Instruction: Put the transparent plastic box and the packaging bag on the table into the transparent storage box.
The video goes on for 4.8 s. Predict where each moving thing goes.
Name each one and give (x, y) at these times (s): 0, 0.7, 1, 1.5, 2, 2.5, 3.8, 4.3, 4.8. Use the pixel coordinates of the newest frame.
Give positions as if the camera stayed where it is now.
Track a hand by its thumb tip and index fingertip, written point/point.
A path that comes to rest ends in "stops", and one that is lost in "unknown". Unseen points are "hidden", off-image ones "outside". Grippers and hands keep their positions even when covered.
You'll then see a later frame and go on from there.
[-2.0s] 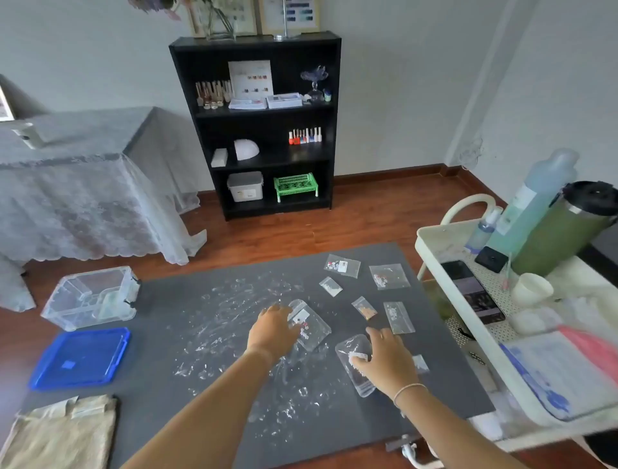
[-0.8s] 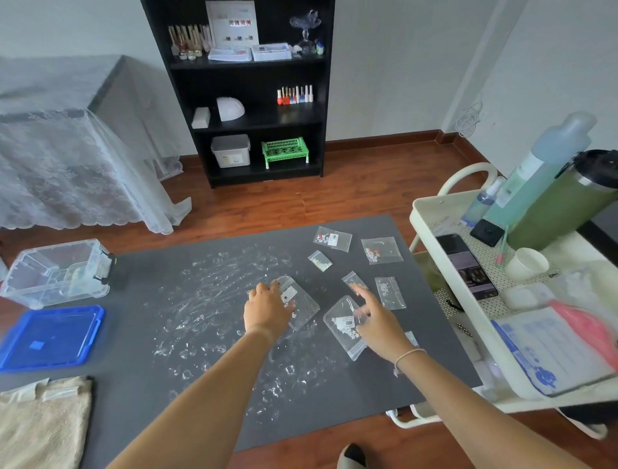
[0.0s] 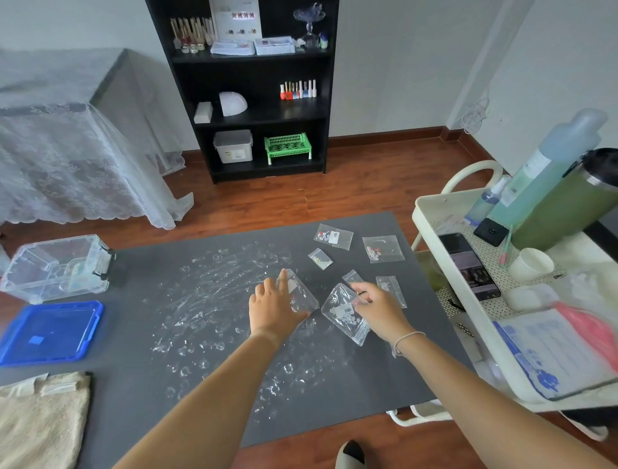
clear plastic case with red beads: (299, 293) (285, 287) (255, 270) (110, 252) (27, 243) (55, 256) hidden hidden hidden
clear plastic case with white beads: (345, 312) (337, 300) (317, 279) (217, 253) (98, 231) (64, 237) (52, 261) hidden hidden
left hand: (310, 308)/(280, 265) (266, 278)/(278, 255) (235, 268)/(243, 248) (86, 251)/(78, 244) outside (15, 262)/(23, 243) (9, 274)/(17, 256) (55, 241)/(68, 224) (240, 264)/(247, 249)
right hand: (358, 302)/(350, 286) (359, 291)/(336, 272) (331, 273)/(319, 253) (226, 237)/(220, 232) (114, 216)/(109, 214) (82, 225)/(74, 222) (75, 243)/(66, 245) (147, 242)/(140, 241) (332, 287)/(327, 279)

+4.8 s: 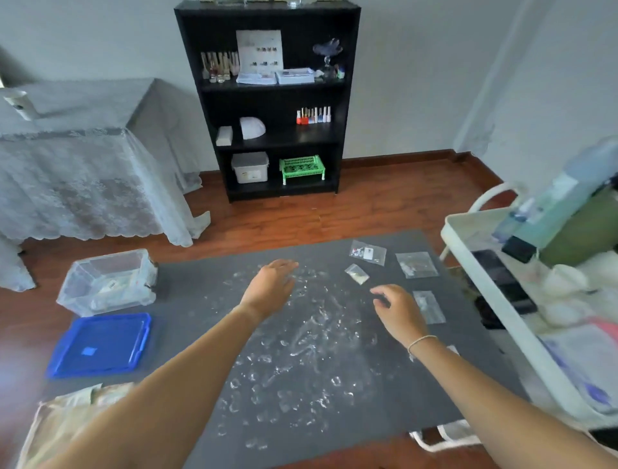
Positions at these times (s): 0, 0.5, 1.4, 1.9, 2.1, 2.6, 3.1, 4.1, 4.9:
small bag of orange beads: (385, 294) (419, 295) (415, 296) (399, 279) (392, 275) (384, 272) (378, 270) (391, 246) (383, 252)
long clear zip bag: (430, 307) (428, 305) (445, 347) (439, 356) (437, 355) (439, 351) (422, 286) (410, 270) (409, 276)
square clear bag of charms: (416, 264) (416, 264) (416, 264) (416, 264) (416, 264) (416, 264) (416, 264) (412, 271) (417, 280)
left hand: (292, 277)/(296, 263) (393, 298)/(396, 284) (396, 299)/(392, 294) (377, 278)/(376, 282) (369, 276)/(371, 279) (363, 272)/(367, 267) (365, 277)/(365, 265) (378, 253)/(377, 250) (370, 263)/(368, 256)
right hand: (378, 301)/(372, 293) (435, 303)/(444, 292) (456, 340)/(448, 345) (441, 355)/(436, 343) (439, 353)/(436, 343) (443, 348)/(448, 344) (429, 286)/(409, 275) (414, 269)/(409, 252) (413, 279)/(422, 268)

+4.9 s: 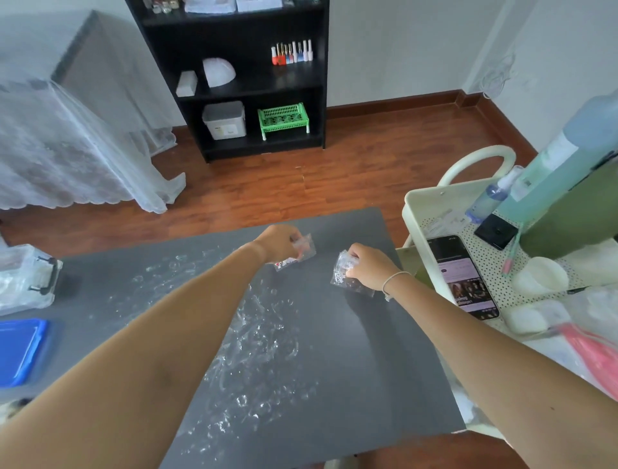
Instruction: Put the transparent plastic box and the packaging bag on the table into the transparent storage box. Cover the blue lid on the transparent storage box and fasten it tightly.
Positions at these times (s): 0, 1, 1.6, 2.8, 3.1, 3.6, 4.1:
small bag of orange beads: (297, 250) outside hidden hidden hidden hidden hidden
long clear zip bag: (346, 270) (64, 256) outside hidden hidden hidden hidden
blue plastic lid: (18, 351) (18, 351) (18, 351) (18, 351) (22, 348) (7, 353) outside
left hand: (300, 255)/(300, 245) outside outside/(7, 268) outside outside outside outside
right hand: (350, 273)/(356, 263) (59, 262)/(77, 250) outside outside (27, 372)/(17, 371) (4, 365)/(2, 371) outside

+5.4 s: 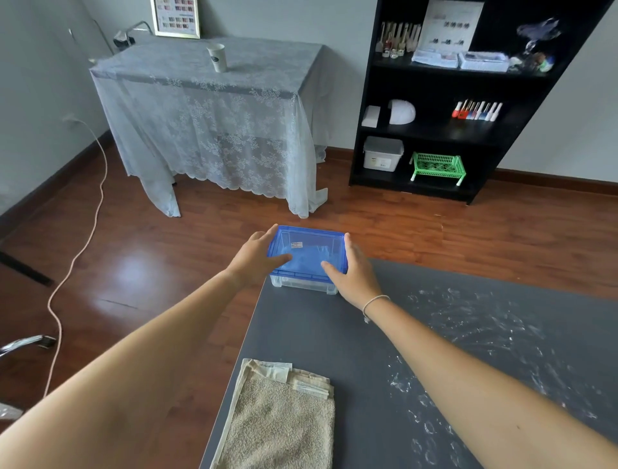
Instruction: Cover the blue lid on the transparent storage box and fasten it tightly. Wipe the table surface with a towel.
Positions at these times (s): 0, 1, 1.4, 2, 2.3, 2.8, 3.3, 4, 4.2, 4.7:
blue plastic lid: (309, 253) (317, 263) stops
transparent storage box: (308, 268) (318, 277) (323, 280) (323, 280) stops
beige folded towel: (280, 416) (280, 416) (280, 416) (280, 416) (280, 416) (280, 416) (280, 416) (278, 425) (276, 424) (410, 382)
left hand: (289, 256)/(273, 223) (304, 272)/(274, 241) (305, 276)/(280, 252) (313, 289)/(287, 259) (313, 287)/(289, 258) (305, 284)/(290, 252) (290, 290)/(275, 255) (264, 379)/(263, 369) (269, 379)/(265, 378) (393, 358)/(398, 351)
right hand: (324, 262)/(348, 233) (336, 271)/(362, 250) (345, 275)/(363, 249) (337, 287)/(349, 260) (336, 285)/(349, 259) (338, 290)/(347, 265) (346, 304)/(355, 287) (298, 393)/(309, 373) (302, 396)/(313, 385) (452, 378)/(455, 368)

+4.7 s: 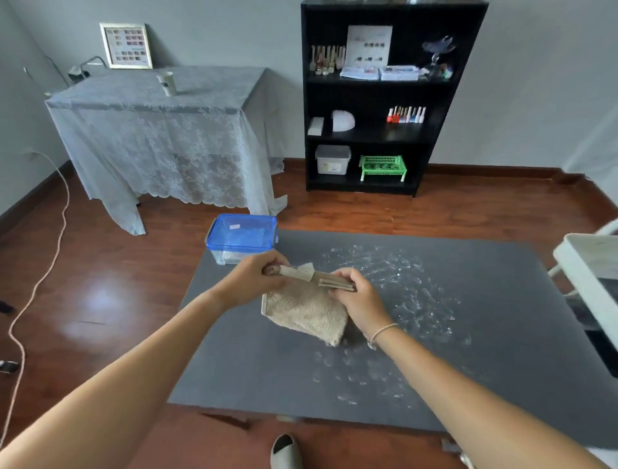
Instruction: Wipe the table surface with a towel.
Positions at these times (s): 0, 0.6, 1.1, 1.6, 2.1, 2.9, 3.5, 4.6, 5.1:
beige folded towel: (306, 304) (442, 320) (448, 286) (367, 302) (364, 301) (289, 337) (290, 354) (442, 358) (509, 347)
left hand: (285, 281)/(288, 275) (395, 272)/(394, 257) (260, 321)/(251, 304) (250, 322)/(244, 304) (222, 323)/(218, 306) (214, 326)/(208, 307) (201, 326)/(206, 302) (270, 312)/(274, 291) (327, 313)/(324, 290)
right hand: (328, 289)/(328, 280) (481, 285)/(487, 267) (420, 267)/(453, 261) (357, 311)/(341, 297) (345, 316)/(333, 294) (273, 351)/(262, 329) (275, 366)/(270, 337) (417, 339)/(430, 314) (482, 324)/(490, 306)

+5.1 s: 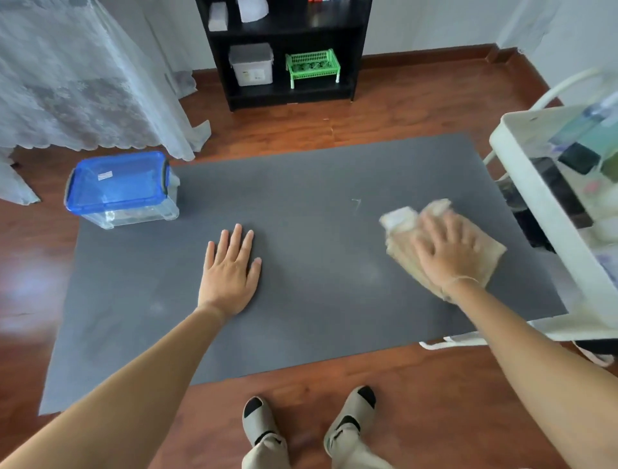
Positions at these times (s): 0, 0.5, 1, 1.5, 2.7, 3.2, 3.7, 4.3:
beige folded towel: (444, 250) (431, 198) (429, 173) (444, 168) (348, 310) (271, 289) (251, 299) (235, 226)
left hand: (254, 258)/(247, 232) (257, 258)/(248, 232) (255, 258)/(247, 232) (256, 257)/(247, 232) (254, 257)/(248, 230) (163, 293)/(155, 266) (286, 299)/(281, 264) (269, 226)/(265, 198)
right hand: (418, 233)/(426, 211) (404, 182)/(413, 168) (407, 155)/(435, 147) (418, 150)/(437, 139) (314, 320)/(320, 286) (240, 297)/(251, 263) (340, 250)/(342, 230) (340, 250)/(343, 230)

